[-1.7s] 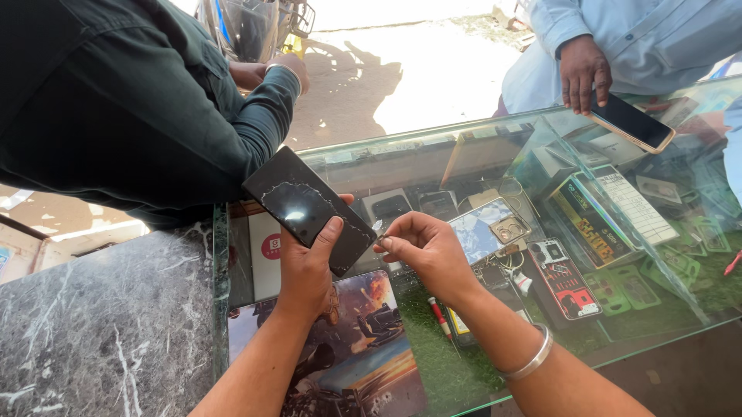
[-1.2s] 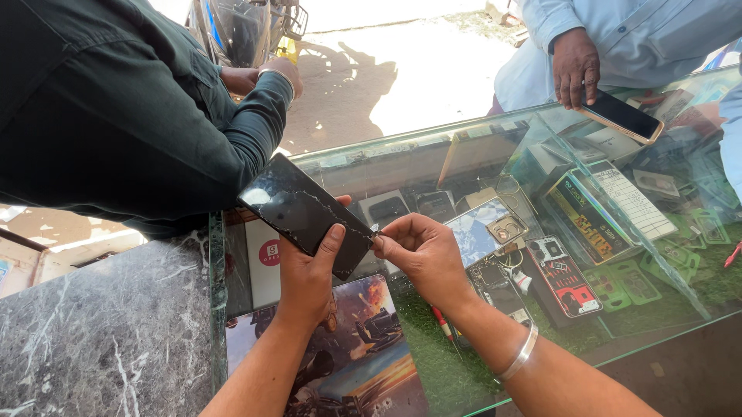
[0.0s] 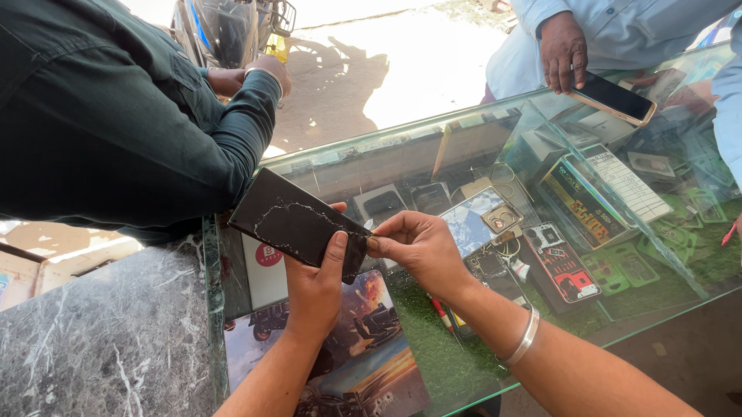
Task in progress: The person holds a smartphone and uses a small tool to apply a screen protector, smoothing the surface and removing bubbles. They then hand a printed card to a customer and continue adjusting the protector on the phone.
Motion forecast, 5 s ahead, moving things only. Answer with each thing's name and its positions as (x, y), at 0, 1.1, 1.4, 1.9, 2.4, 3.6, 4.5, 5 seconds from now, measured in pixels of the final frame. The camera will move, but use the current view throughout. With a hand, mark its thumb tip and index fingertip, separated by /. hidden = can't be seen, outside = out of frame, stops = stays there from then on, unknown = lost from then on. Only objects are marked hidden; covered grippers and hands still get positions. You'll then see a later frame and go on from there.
black smartphone with cracked screen protector: (298, 224) (303, 221) (305, 220) (307, 222) (310, 217) (297, 226) (288, 235) (310, 231)
small razor blade: (370, 232) (380, 222) (373, 230) (372, 234) (366, 249) (400, 240) hidden hidden
left hand: (341, 236)/(331, 210) (339, 232)/(330, 207) (346, 232)/(337, 207) (351, 236)/(343, 211) (353, 232)/(348, 211) (318, 240)/(311, 219) (292, 245)/(303, 218) (308, 238)/(320, 216)
right hand: (374, 242)/(374, 237) (386, 229)/(385, 221) (379, 235)/(377, 227) (380, 239)/(376, 234) (374, 251)/(371, 247) (403, 242)/(397, 233) (365, 235)/(341, 233) (443, 240)/(432, 213)

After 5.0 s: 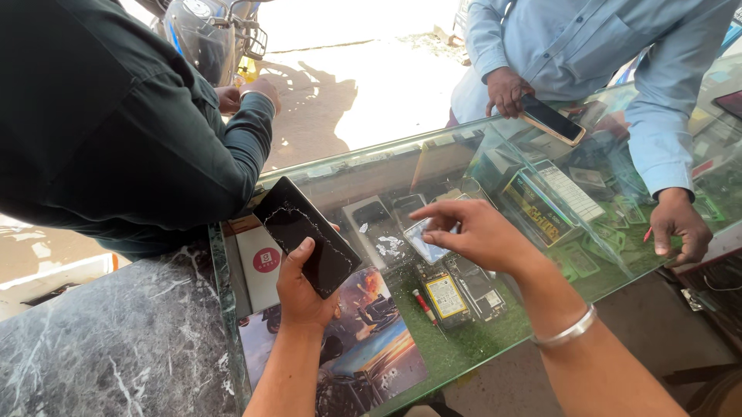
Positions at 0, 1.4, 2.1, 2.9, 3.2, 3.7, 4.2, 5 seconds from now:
black smartphone with cracked screen protector: (307, 236) (288, 266) (294, 262) (289, 269) (292, 287) (354, 309) (342, 347) (290, 348)
reflective phone in a clear case: (429, 241) (440, 231) (469, 177) (509, 216) stops
printed card with colorful game artwork: (336, 351) (336, 351) (336, 351) (336, 351) (332, 384) (389, 406) (421, 396) (413, 359)
left hand: (306, 242)/(316, 224) (294, 273)/(295, 257) (300, 268)/(299, 251) (297, 272)/(294, 255) (301, 291)/(298, 273) (366, 317)/(360, 298) (356, 357)/(342, 325) (307, 356)/(281, 312)
right hand: (426, 241)/(415, 218) (462, 258)/(452, 245) (494, 198)/(492, 192) (422, 396)/(387, 358) outside/(355, 407) outside outside/(435, 387) (396, 405)/(399, 326)

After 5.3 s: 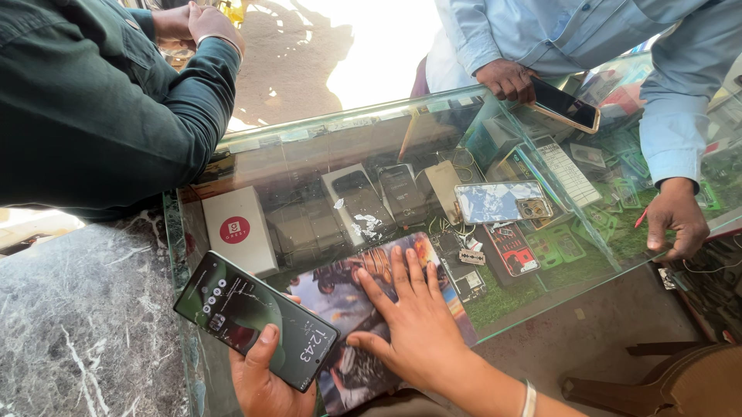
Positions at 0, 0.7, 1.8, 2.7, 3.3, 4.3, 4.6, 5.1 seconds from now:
black smartphone with cracked screen protector: (255, 320) (250, 315) (249, 317) (251, 316) (245, 309) (225, 301) (226, 292) (227, 292)
printed card with colorful game artwork: (373, 321) (349, 244) (316, 138) (348, 106) (372, 82) (347, 252) (333, 167) (341, 52)
left hand: (268, 332)/(253, 291) (264, 323)/(247, 283) (264, 321)/(239, 286) (264, 323)/(244, 286) (262, 315)/(237, 276) (236, 302)/(214, 265) (245, 283)/(219, 239) (256, 280)/(241, 242)
right hand: (350, 339)/(360, 269) (316, 252)/(333, 196) (298, 113)/(327, 99) unknown

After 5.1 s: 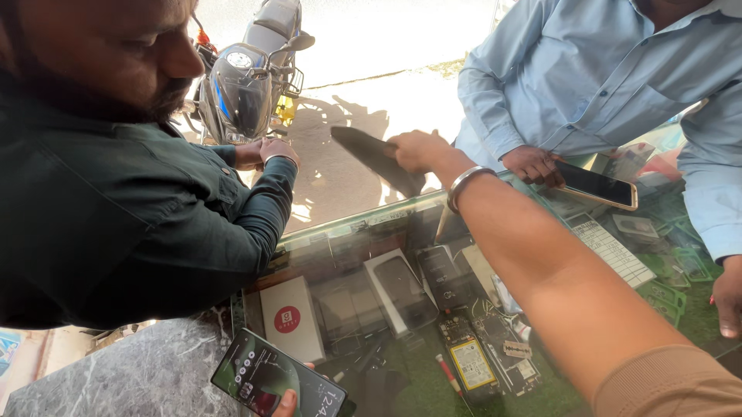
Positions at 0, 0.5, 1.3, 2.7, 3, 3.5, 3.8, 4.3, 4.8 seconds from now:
black smartphone with cracked screen protector: (278, 380) (280, 384) (299, 391) (328, 359) (342, 354) (348, 351) stops
reflective phone in a clear case: (504, 294) (504, 294) (504, 294) (504, 294) (504, 294) (504, 294) (541, 288) (455, 182) (511, 267)
printed card with colorful game artwork: (378, 159) (378, 141) (371, 405) stops
small razor blade: (517, 349) (517, 349) (517, 349) (521, 313) (554, 290) (618, 282) hidden hidden hidden
left hand: (305, 368)/(292, 328) (289, 389)/(276, 356) (302, 393)/(305, 368) (328, 363)/(331, 345) (347, 360)/(350, 344) (350, 354)/(355, 339) (351, 352)/(354, 336) (352, 351)/(357, 337) (353, 352)/(360, 338)
right hand: (387, 142)/(380, 132) (413, 144)/(412, 145) outside/(377, 386) (530, 316)/(532, 310) (555, 293)/(560, 288) (612, 286)/(621, 274) (557, 312)/(554, 298) (482, 193)/(475, 190) (550, 270)/(541, 263)

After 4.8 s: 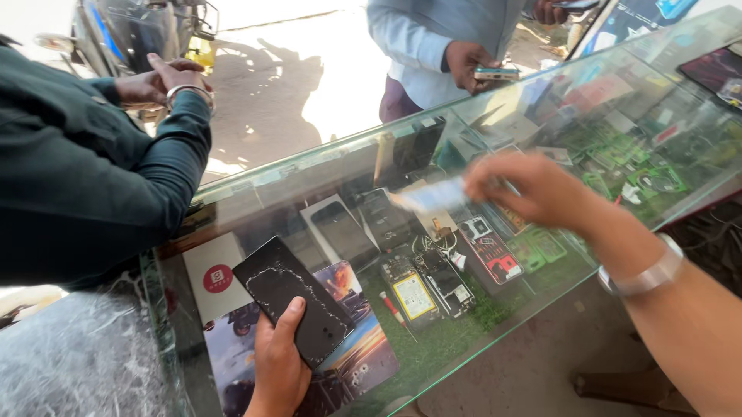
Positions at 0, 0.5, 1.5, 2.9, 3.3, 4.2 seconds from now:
black smartphone with cracked screen protector: (292, 301) (285, 314) (290, 315) (288, 318) (286, 312) (284, 307)
reflective phone in a clear case: (441, 193) (466, 323) (387, 151) (465, 212) (387, 98) (441, 219)
left hand: (295, 301)/(301, 288) (285, 314)/(290, 293) (290, 315)/(291, 296) (287, 320)/(287, 299) (288, 314)/(288, 291) (283, 307)/(291, 292)
right hand: (480, 198)/(472, 193) (497, 349)/(492, 336) (405, 159)/(404, 154) (490, 225)/(485, 216) (393, 91)/(392, 90) (472, 225)/(471, 212)

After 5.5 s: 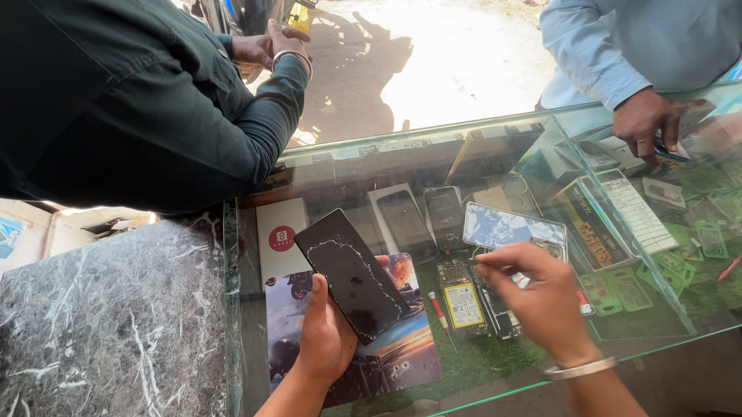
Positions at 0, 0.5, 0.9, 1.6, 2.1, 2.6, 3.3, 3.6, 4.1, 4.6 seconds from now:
black smartphone with cracked screen protector: (351, 276) (348, 272) (339, 272) (341, 275) (331, 274) (329, 268) (370, 261) (385, 275) (382, 297) (367, 288)
small razor blade: (473, 263) (420, 282) (410, 282) (395, 282) (392, 282) (405, 283) (428, 238) (414, 221) (378, 230) (425, 224)
left hand: (313, 270)/(375, 258) (311, 273)/(362, 248) (302, 270)/(358, 252) (298, 270)/(350, 248) (279, 265)/(337, 241) (279, 266)/(333, 235) (289, 275)/(368, 257) (285, 268)/(383, 263) (312, 264)/(392, 261) (314, 266)/(384, 252)
right hand: (487, 273)/(488, 260) (428, 290)/(428, 283) (419, 294)/(420, 285) (400, 290)/(403, 283) (398, 291)/(399, 283) (410, 286)/(400, 281) (435, 239)/(418, 237) (427, 223)/(410, 223) (388, 235)/(381, 235) (429, 232)/(425, 222)

